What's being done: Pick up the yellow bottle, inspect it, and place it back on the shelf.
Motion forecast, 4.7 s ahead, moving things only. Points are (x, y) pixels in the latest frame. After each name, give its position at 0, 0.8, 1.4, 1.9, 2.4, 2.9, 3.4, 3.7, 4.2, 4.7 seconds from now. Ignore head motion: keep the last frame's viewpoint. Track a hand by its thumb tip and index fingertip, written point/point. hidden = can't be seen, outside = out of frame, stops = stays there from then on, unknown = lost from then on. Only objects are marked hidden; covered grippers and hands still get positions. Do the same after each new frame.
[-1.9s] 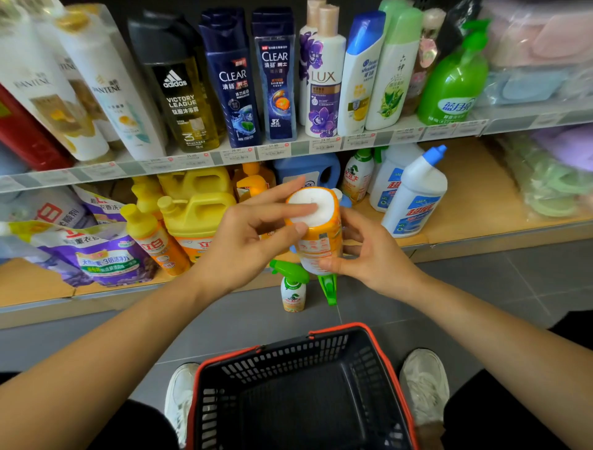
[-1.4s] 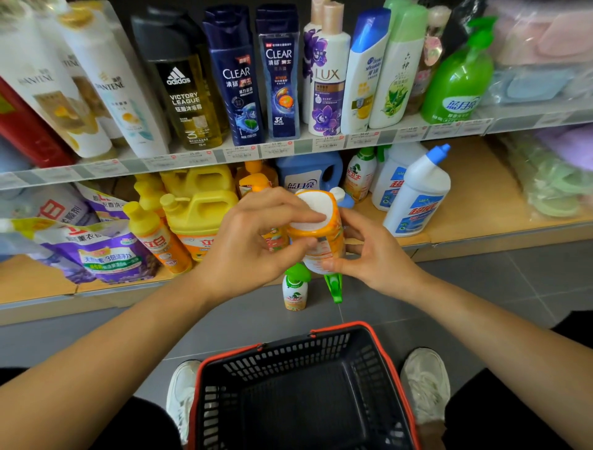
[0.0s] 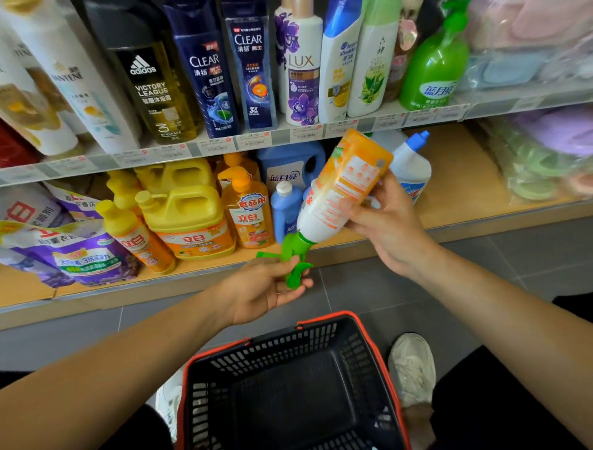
white and orange spray bottle with green trigger: (332, 202) (339, 229) (317, 261) (309, 262) (310, 272) stops
white and orange spray bottle with green trigger: (342, 160) (342, 160) (342, 160) (348, 171) (361, 195) (328, 223) (297, 245) (281, 253) (287, 260) (287, 254)
left hand: (299, 260)/(306, 263) (316, 221)/(309, 204) (319, 255)/(318, 238) (305, 256)/(303, 240) (317, 227)/(312, 209) (319, 268)/(315, 218) (301, 272)/(297, 231) (289, 266)/(285, 235) (293, 271)/(293, 245) (292, 265)/(291, 239)
right hand: (338, 203)/(351, 173) (361, 214)/(368, 205) (340, 165)/(351, 152) (350, 163)/(352, 162) (357, 176)/(367, 184) (333, 195)/(328, 191) (316, 205)/(312, 185) (330, 203)/(326, 178) (332, 195)/(330, 181) (333, 196)/(325, 177)

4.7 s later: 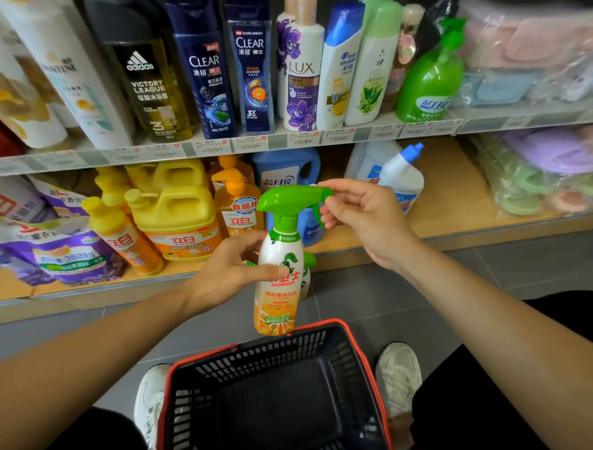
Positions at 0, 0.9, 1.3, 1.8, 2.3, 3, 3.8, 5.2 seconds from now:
white and orange spray bottle with green trigger: (281, 261) (284, 270) (282, 245) (284, 237) (275, 247) (280, 241) (275, 247) (284, 246)
left hand: (285, 272)/(284, 244) (284, 263)/(294, 250) (284, 244)/(284, 230) (270, 210)/(278, 210) (263, 205)/(263, 194) (262, 197)/(259, 181) (265, 200)/(263, 193) (273, 203)/(262, 215)
right hand: (328, 204)/(321, 184) (334, 207)/(326, 181) (306, 255)/(299, 228) (282, 275)/(288, 228) (282, 274)/(272, 246) (275, 271)/(286, 228) (272, 273)/(275, 242) (271, 273)/(285, 244)

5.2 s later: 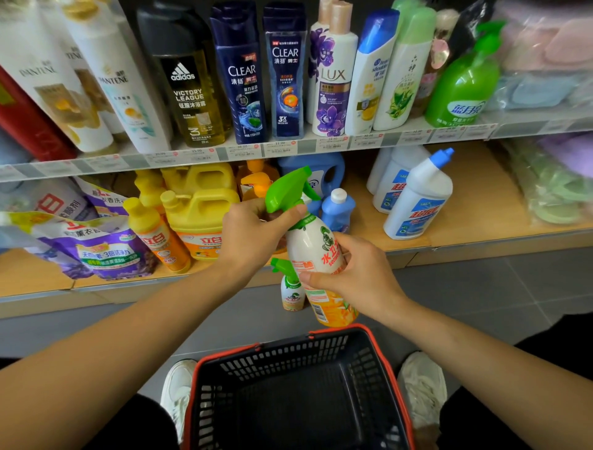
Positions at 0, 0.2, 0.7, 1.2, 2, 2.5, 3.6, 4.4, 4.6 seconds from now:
white and orange spray bottle with green trigger: (314, 249) (323, 242) (350, 222) (350, 227) (345, 247) (328, 257) (356, 232) (308, 293) (324, 278)
left hand: (303, 206)/(291, 218) (297, 223)/(302, 211) (338, 303)/(315, 240) (316, 251)/(304, 206) (325, 255)/(334, 232) (311, 228)/(314, 218) (309, 294)/(305, 274) (317, 237)/(329, 241) (316, 237)/(323, 241)
right hand: (300, 275)/(313, 246) (313, 265)/(320, 241) (343, 226)/(341, 220) (347, 226)/(351, 254) (323, 270)/(331, 218) (315, 282)/(318, 226) (362, 211)/(389, 174) (359, 244)/(348, 232) (350, 258)/(345, 223)

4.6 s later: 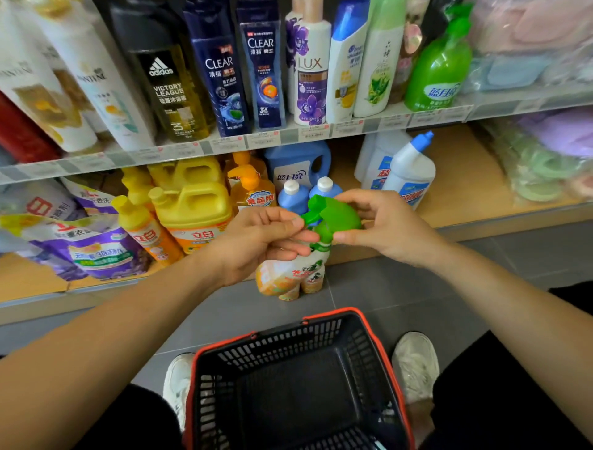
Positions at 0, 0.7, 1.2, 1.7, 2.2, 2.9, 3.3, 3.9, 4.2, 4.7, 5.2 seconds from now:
white and orange spray bottle with green trigger: (313, 277) (313, 277) (313, 277) (313, 277) (304, 265) (352, 239) (372, 196) (357, 186) (365, 157) stops
white and orange spray bottle with green trigger: (289, 292) (289, 292) (280, 267) (279, 248) (240, 243) (280, 237) (304, 231) (305, 228) (314, 230) (362, 214) (363, 205)
white and orange spray bottle with green trigger: (304, 255) (355, 193) (352, 184) (348, 179) (340, 164) stops
left hand: (301, 222)/(307, 225) (281, 273)/(287, 243) (274, 275)/(270, 262) (272, 248)/(271, 241) (251, 226)/(250, 214) (290, 218)/(287, 209) (299, 212)/(296, 204) (296, 209)/(295, 200) (307, 209)/(307, 203) (334, 207)/(333, 183) (325, 188)/(324, 179)
right hand: (335, 240)/(328, 207) (367, 183)/(367, 163) (361, 172)/(362, 151) (358, 179)/(362, 159) (314, 271)/(309, 251) (367, 220)/(356, 202) (386, 182)/(377, 157) (368, 172)/(361, 146) (351, 197)/(334, 173) (363, 197)/(362, 181) (370, 184)/(370, 162)

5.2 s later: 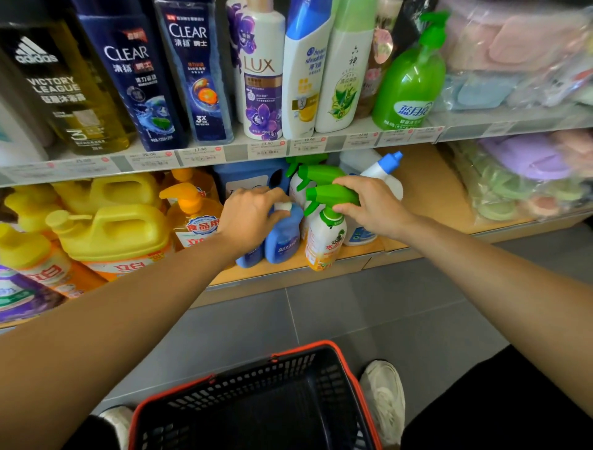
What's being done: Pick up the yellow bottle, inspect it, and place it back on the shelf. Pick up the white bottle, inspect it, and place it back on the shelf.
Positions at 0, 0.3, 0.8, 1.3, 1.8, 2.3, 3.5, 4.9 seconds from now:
white toilet cleaner bottle with blue cap: (372, 199) (372, 199) (372, 199) (376, 205) (385, 220) (281, 262) (244, 304) (262, 293)
left hand: (283, 211)/(282, 200) (281, 211)/(280, 202) (280, 215)/(282, 202) (313, 224)/(329, 187) (320, 234)/(321, 193) (279, 297)/(270, 248) (238, 331)/(244, 288) (235, 308)/(214, 252)
right hand: (334, 208)/(334, 183) (336, 202)/(337, 178) (344, 188)/(354, 172) (382, 167)/(386, 161) (388, 161)/(391, 161) (329, 156)/(321, 162) (295, 219)/(285, 197) (270, 315)/(271, 273)

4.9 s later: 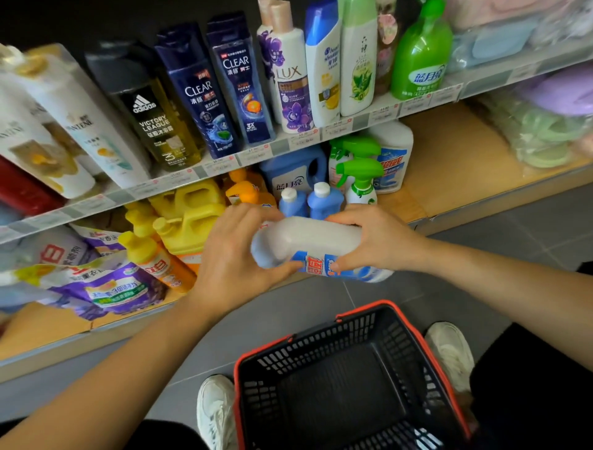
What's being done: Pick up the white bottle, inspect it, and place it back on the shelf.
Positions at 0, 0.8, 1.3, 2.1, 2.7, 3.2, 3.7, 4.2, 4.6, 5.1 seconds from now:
white toilet cleaner bottle with blue cap: (320, 248) (308, 227) (340, 252) (332, 249) (334, 254) (339, 252) (355, 224) (393, 213) (403, 224) (358, 268)
left hand: (301, 260)/(279, 220) (285, 264)/(274, 232) (317, 265)/(304, 215) (307, 239)/(328, 214) (313, 234)/(314, 226) (307, 235)/(324, 217) (308, 272)/(306, 246) (353, 304)/(351, 273) (360, 272)/(354, 271) (352, 244)/(340, 259)
right hand: (328, 267)/(324, 236) (355, 224)/(345, 172) (341, 255)/(326, 197) (324, 252)/(315, 215) (331, 254)/(316, 220) (330, 249)/(320, 212) (360, 199)/(361, 178) (427, 167)/(433, 161) (435, 191)/(436, 196) (410, 190)/(417, 170)

